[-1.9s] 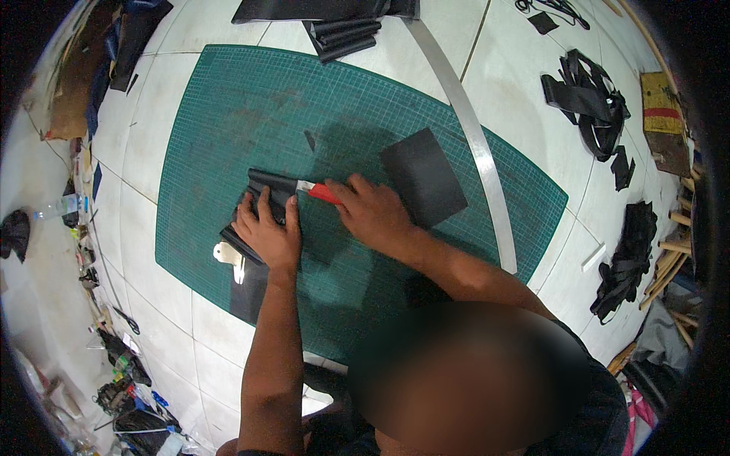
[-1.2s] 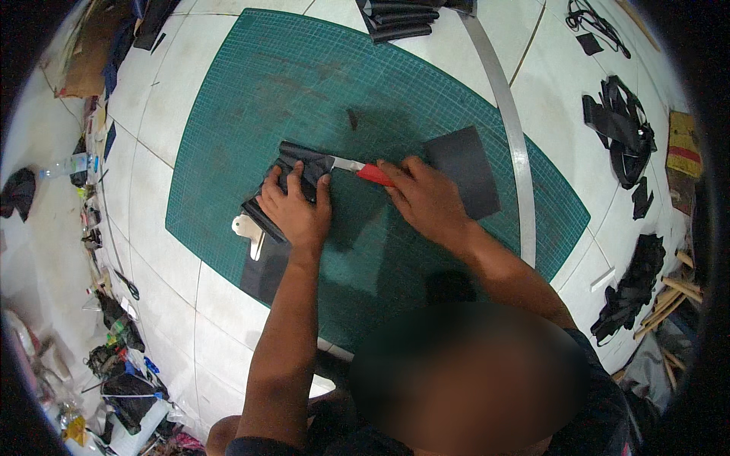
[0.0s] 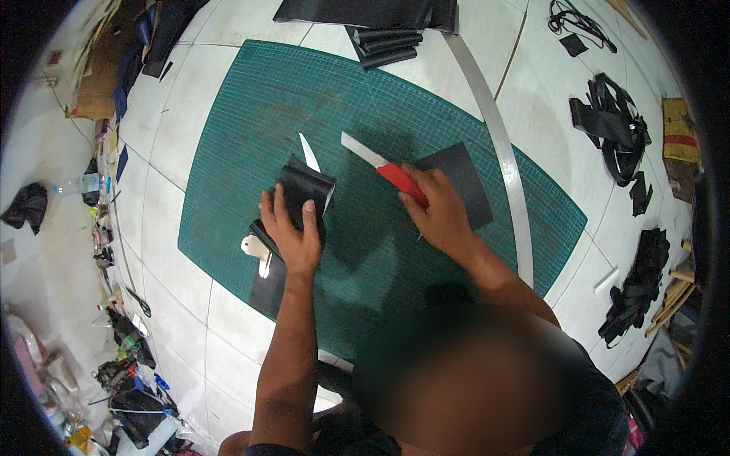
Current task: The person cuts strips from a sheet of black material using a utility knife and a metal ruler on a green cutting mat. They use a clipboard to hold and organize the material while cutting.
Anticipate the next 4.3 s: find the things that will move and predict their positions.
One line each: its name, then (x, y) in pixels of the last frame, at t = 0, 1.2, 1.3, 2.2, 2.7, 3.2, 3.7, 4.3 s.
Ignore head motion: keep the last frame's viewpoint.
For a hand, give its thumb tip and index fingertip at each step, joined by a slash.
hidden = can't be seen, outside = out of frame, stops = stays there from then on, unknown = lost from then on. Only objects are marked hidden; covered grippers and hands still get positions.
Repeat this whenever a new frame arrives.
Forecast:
red utility knife: (390, 172) (356, 194) (363, 195) (282, 159) (278, 159) (446, 104) (456, 189) (376, 216)
tapered white offcut strip: (308, 152) (308, 152) (308, 152) (302, 134) (298, 123) (439, 113) (578, 134) (578, 134)
left hand: (312, 204)/(278, 185) (325, 198)/(294, 180) (326, 198)/(295, 180) (328, 198)/(298, 180) (327, 201)/(296, 183) (315, 209)/(281, 190) (301, 211)/(288, 185) (309, 200)/(297, 200)
right hand: (405, 195)/(407, 165) (379, 210)/(372, 186) (383, 211)/(375, 187) (304, 167)/(300, 145) (304, 159)/(297, 146) (436, 120)/(448, 104) (453, 205)/(464, 193) (389, 236)/(393, 211)

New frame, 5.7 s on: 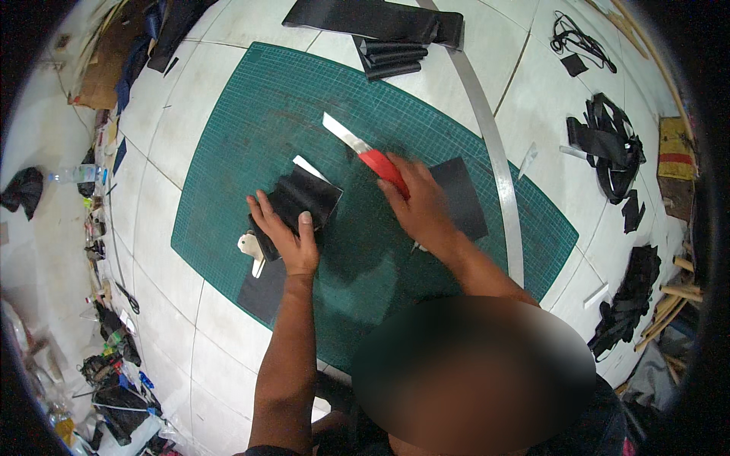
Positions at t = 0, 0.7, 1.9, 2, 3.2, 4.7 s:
red utility knife: (374, 160) (380, 230) (337, 123) (344, 124) (373, 223) (342, 193)
left hand: (304, 211)/(260, 191) (318, 199)/(307, 191) (324, 205)/(296, 188) (324, 204)/(294, 186) (320, 203)/(296, 184) (327, 208)/(300, 186)
right hand: (382, 185)/(390, 156) (394, 251)/(398, 224) (348, 155)/(356, 128) (353, 153)/(361, 126) (387, 245)/(390, 217) (355, 210)/(356, 184)

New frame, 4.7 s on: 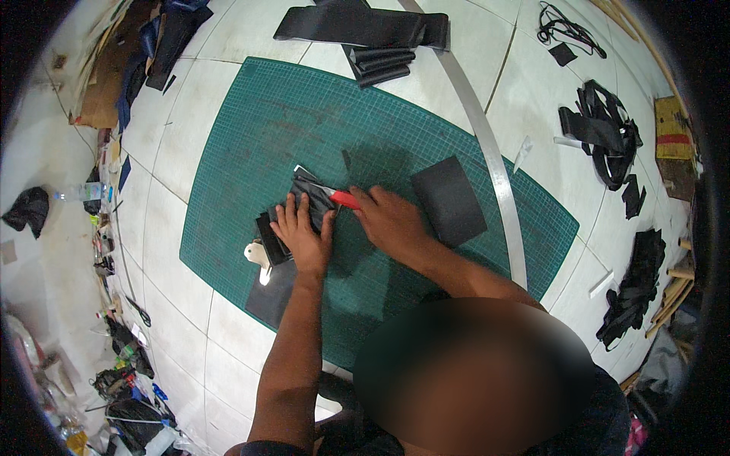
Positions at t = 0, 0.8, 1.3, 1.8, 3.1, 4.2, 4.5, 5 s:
red utility knife: (342, 198) (400, 183) (408, 185) (398, 233) (344, 196) (383, 242) (362, 225) (359, 215)
left hand: (330, 214)/(303, 194) (317, 212)/(280, 181) (269, 214)/(260, 204) (328, 218)/(316, 194) (332, 216)/(296, 191) (315, 211)/(293, 192) (320, 211)/(293, 191) (329, 214)/(298, 192)
right hand: (356, 214)/(355, 189) (405, 207)/(414, 182) (412, 213)/(421, 186) (411, 253)/(416, 225) (356, 210)/(356, 186) (397, 261)/(398, 233) (377, 244)/(377, 217) (378, 232)/(376, 207)

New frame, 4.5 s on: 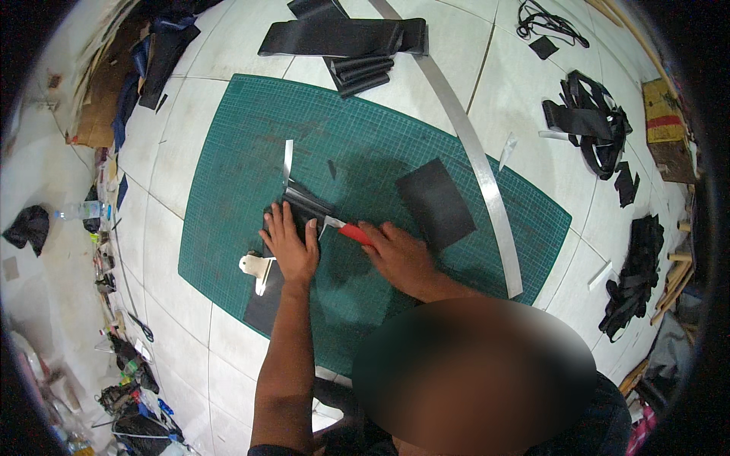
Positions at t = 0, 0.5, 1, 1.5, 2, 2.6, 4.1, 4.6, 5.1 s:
red utility knife: (351, 233) (348, 222) (352, 221) (352, 218) (354, 220) (329, 136) (348, 228) (349, 220) (306, 145)
thin black offcut sliver: hidden hidden hidden hidden hidden (332, 170) (427, 129) stops
right hand: (367, 250)/(366, 224) (368, 239)/(365, 215) (368, 236)/(366, 211) (371, 231)/(364, 206) (374, 232)/(370, 208) (342, 162)/(350, 138) (364, 246)/(362, 218) (368, 234)/(365, 210) (319, 173)/(323, 148)

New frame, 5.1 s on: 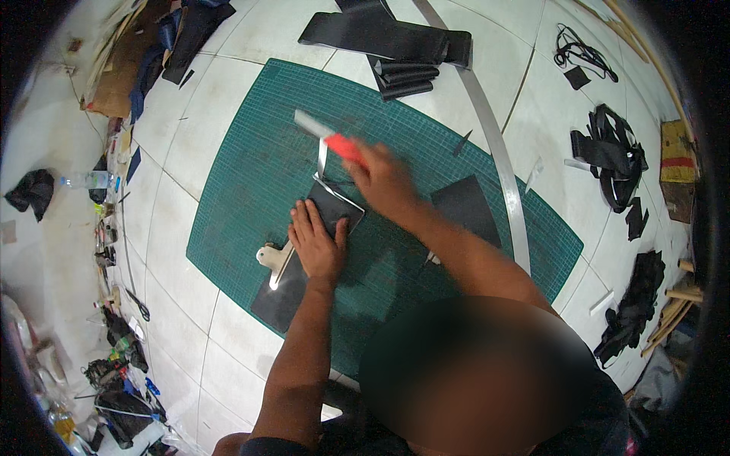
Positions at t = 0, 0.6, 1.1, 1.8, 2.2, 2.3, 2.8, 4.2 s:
red utility knife: (339, 144) (462, 150) (481, 173) stops
stack of long black sheets: (303, 253) (309, 250) (312, 247) (311, 251) (321, 260) (322, 262) (341, 252) (375, 286)
large metal clip: (274, 260) (274, 260) (277, 258) (277, 260) (289, 278) (293, 281) (321, 278) (351, 234)
narrow white offcut strip: (323, 155) (323, 155) (325, 152) (585, 161) hidden hidden hidden hidden
right hand: (348, 173)/(354, 148) (447, 192)/(457, 167) (325, 191)/(324, 173) (579, 171)/(605, 161) (366, 302)/(378, 288) (351, 308)/(365, 299) (376, 291)/(381, 283) (314, 221)/(335, 210)

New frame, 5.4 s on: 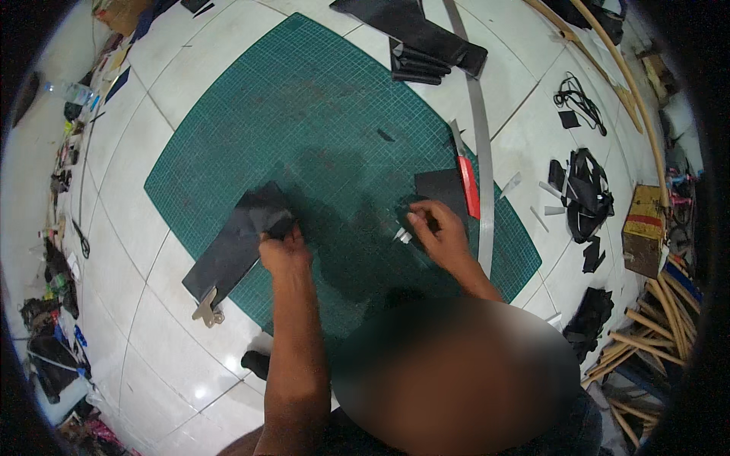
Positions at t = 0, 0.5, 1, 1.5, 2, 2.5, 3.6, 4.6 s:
red utility knife: (467, 172) (467, 172) (467, 172) (467, 172) (467, 172) (467, 172) (467, 172) (522, 188)
stack of long black sheets: (237, 242) (232, 254) (233, 254) (276, 203) (310, 193) (309, 187) stops
large metal clip: (209, 308) (204, 316) (198, 311) (211, 279) (256, 254) (247, 265) stops
long metal ruler: (480, 125) (480, 125) (480, 125) (480, 125) (480, 125) (480, 125) (492, 106) (492, 124)
left hand: (265, 229)/(269, 217) (250, 247)/(260, 235) (219, 308)/(194, 308) (234, 284)/(218, 288) (272, 254)/(236, 226) (335, 206)/(323, 146) (336, 204)/(333, 162) (145, 264)/(140, 244)
right hand: (413, 217)/(416, 207) (282, 234)/(293, 232) (275, 222)/(283, 188) (330, 169)/(339, 132) (415, 164)/(425, 153) (399, 201)/(405, 186) (500, 230)/(510, 222) (519, 182)/(512, 181)

